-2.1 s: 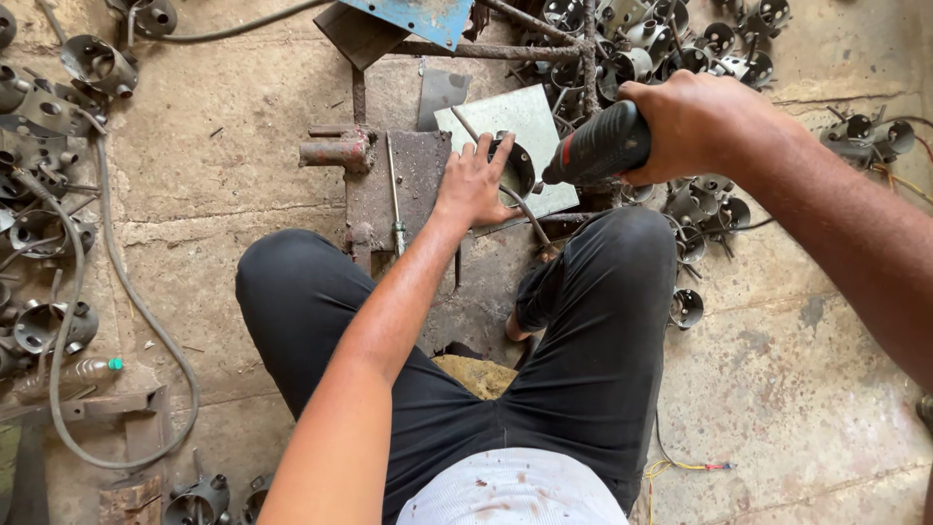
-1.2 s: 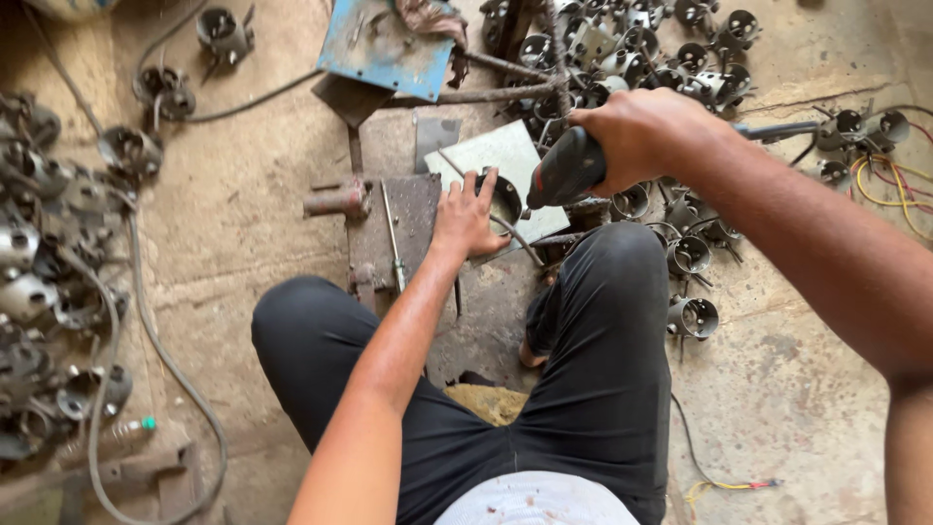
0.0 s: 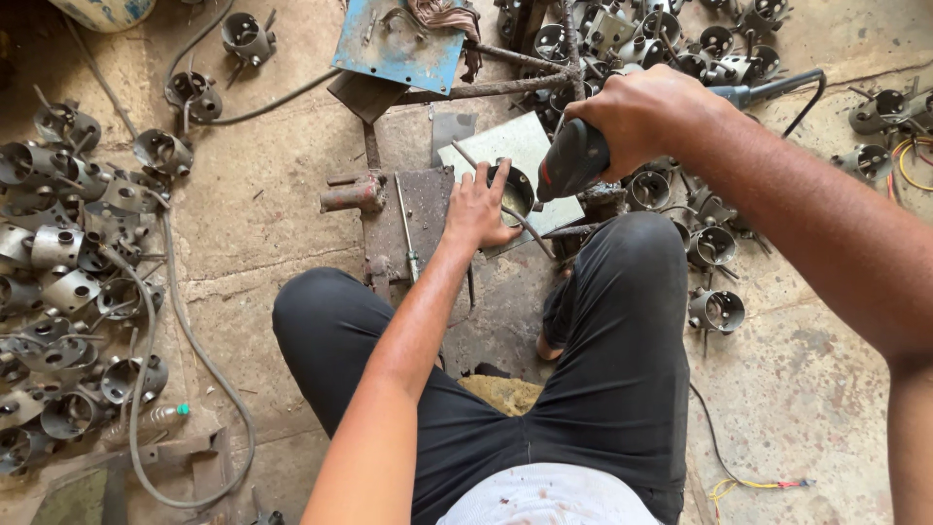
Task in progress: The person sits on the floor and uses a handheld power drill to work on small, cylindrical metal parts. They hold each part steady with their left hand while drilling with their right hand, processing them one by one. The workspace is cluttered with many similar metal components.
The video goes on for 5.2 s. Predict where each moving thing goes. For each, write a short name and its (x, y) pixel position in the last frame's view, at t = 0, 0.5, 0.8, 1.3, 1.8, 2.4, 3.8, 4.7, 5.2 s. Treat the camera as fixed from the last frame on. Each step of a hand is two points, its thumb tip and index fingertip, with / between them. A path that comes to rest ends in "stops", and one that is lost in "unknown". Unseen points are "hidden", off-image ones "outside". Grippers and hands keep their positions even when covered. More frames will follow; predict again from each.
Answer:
black and red power drill: (574, 157) (570, 162) (568, 165) (576, 163) (574, 160) (563, 160) (638, 116) (643, 248) (606, 236)
right hand: (612, 175)/(577, 131) (609, 180)/(577, 135) (608, 181)/(577, 137) (616, 186)/(578, 119) (625, 180)/(591, 114) (587, 185)/(582, 137) (670, 160)/(670, 94) (644, 296)/(670, 226) (614, 268)/(642, 216)

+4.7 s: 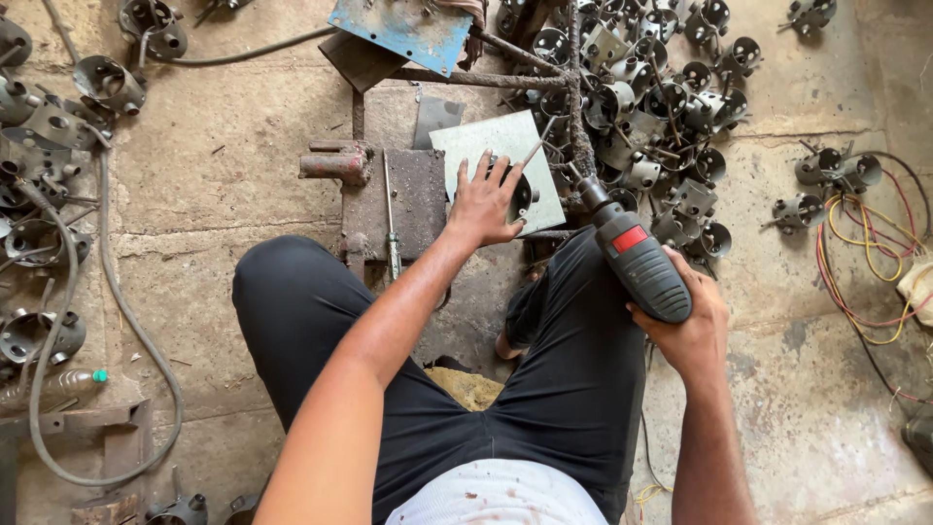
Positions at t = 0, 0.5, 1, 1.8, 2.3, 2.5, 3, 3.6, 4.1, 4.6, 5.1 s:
black and red power drill: (640, 262) (607, 246) (615, 247) (609, 248) (598, 143) (595, 142) (592, 144) (604, 151) (598, 154) (591, 157) (589, 159)
right hand: (633, 309)/(670, 245) (611, 278)/(645, 231) (617, 283)/(652, 237) (617, 284)/(643, 235) (619, 186)/(620, 128) (621, 181)/(618, 129) (620, 178)/(614, 124) (634, 184)/(630, 130) (629, 187)/(618, 135) (626, 188)/(610, 138) (621, 189)/(608, 143)

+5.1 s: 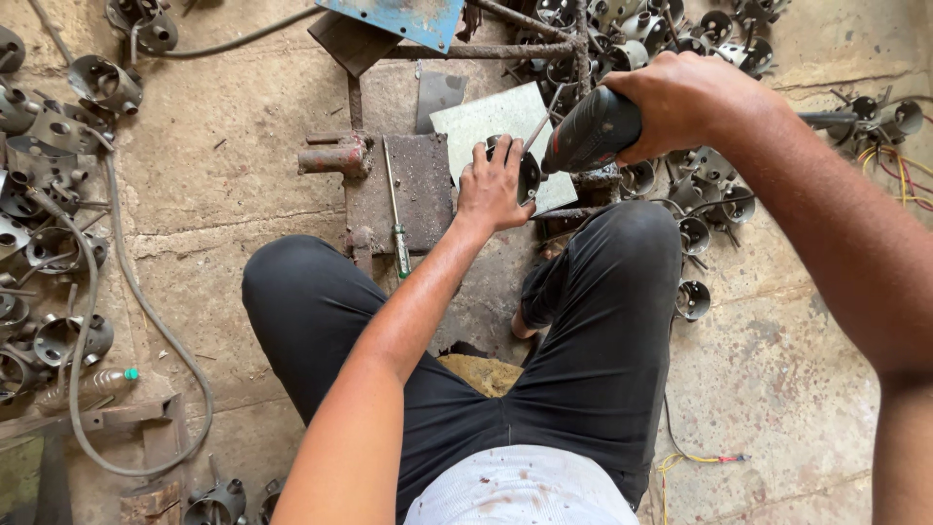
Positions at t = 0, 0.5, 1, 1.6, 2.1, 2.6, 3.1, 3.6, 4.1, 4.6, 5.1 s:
black and red power drill: (595, 130) (597, 128) (596, 132) (585, 134) (589, 130) (598, 128) (685, 184) (691, 262) (692, 265) (632, 235) (632, 230)
cylindrical metal part with rods: (515, 169) (512, 171) (512, 171) (512, 170) (512, 170) (510, 170) (532, 191) (533, 173) (521, 163) stops
left hand: (528, 206)/(509, 140) (529, 206)/(510, 137) (529, 207)/(510, 139) (529, 213)/(513, 140) (524, 214)/(513, 140) (527, 213)/(514, 139) (530, 219)/(559, 153) (541, 219)/(530, 145) (546, 200)/(527, 127) (536, 204)/(528, 131) (536, 202)/(528, 129)
right hand: (630, 162)/(615, 110) (637, 158)/(610, 87) (646, 148)/(587, 78) (618, 160)/(607, 106) (611, 162)/(613, 104) (612, 164)/(629, 106) (696, 223)/(717, 160) (679, 307)/(737, 260) (678, 309)/(733, 260) (647, 280)/(669, 213) (648, 273)/(665, 202)

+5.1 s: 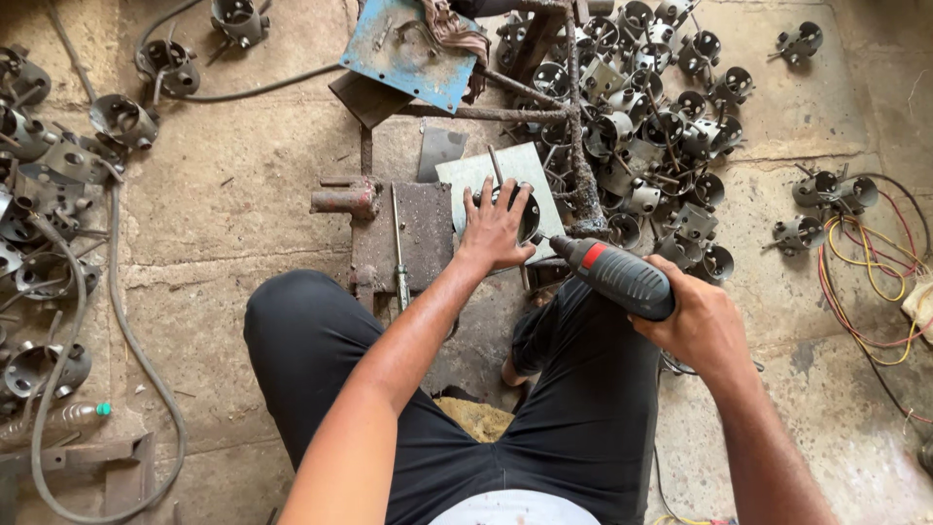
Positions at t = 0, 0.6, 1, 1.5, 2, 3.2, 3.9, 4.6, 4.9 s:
black and red power drill: (621, 279) (615, 252) (604, 220) (608, 216) (606, 218) (591, 218) stops
right hand: (637, 319)/(650, 254) (649, 296)/(635, 228) (633, 256)/(615, 202) (639, 248)/(612, 194) (642, 248)/(617, 196) (637, 238)/(601, 195) (629, 238)/(603, 193) (661, 224)/(616, 165) (618, 246)/(587, 170)

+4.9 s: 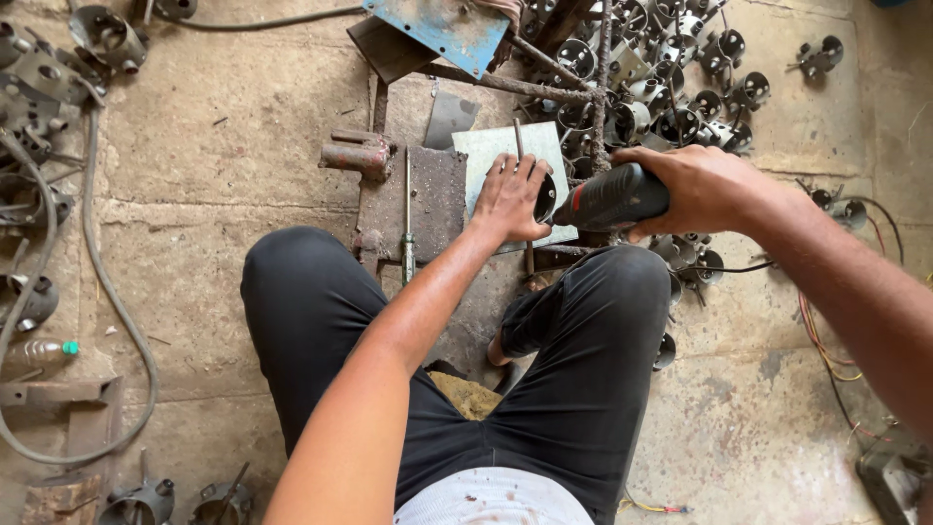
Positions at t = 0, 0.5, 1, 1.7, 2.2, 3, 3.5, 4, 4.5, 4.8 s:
black and red power drill: (617, 197) (613, 195) (620, 195) (679, 212) (685, 280) (653, 254) (651, 254) (646, 241) (633, 188) (635, 192)
left hand: (541, 227)/(539, 161) (544, 227)/(543, 159) (545, 226)/(544, 160) (532, 232)/(549, 171) (534, 233)/(532, 172) (534, 237)/(543, 173) (533, 236)/(544, 173) (535, 234)/(545, 172) (542, 238)/(550, 175) (544, 239)/(553, 181)
right hand: (637, 233)/(616, 150) (634, 228)/(632, 178) (638, 229)/(633, 172) (694, 251)/(695, 189) (675, 324)/(724, 274) (654, 292)/(684, 233) (655, 293)/(681, 233) (654, 284)/(674, 217) (652, 221)/(650, 168) (663, 223)/(657, 175)

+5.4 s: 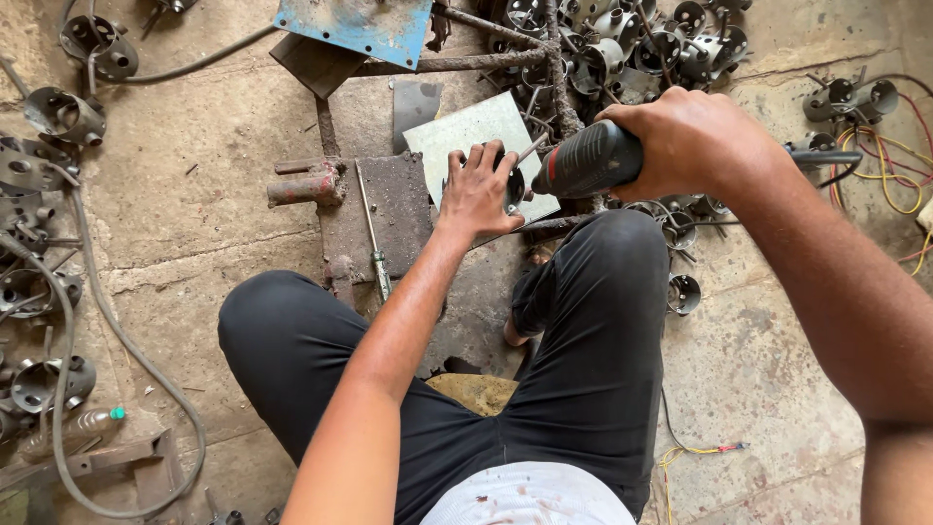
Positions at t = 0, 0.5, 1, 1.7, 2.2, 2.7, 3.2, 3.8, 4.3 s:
black and red power drill: (590, 160) (583, 161) (580, 166) stops
right hand: (629, 197)/(605, 132) (631, 193)/(597, 129) (629, 194)/(590, 132) (622, 196)/(590, 129) (621, 192)/(582, 134) (606, 201)/(583, 113) (642, 188)/(601, 109) (599, 192)/(601, 139) (601, 194)/(601, 133)

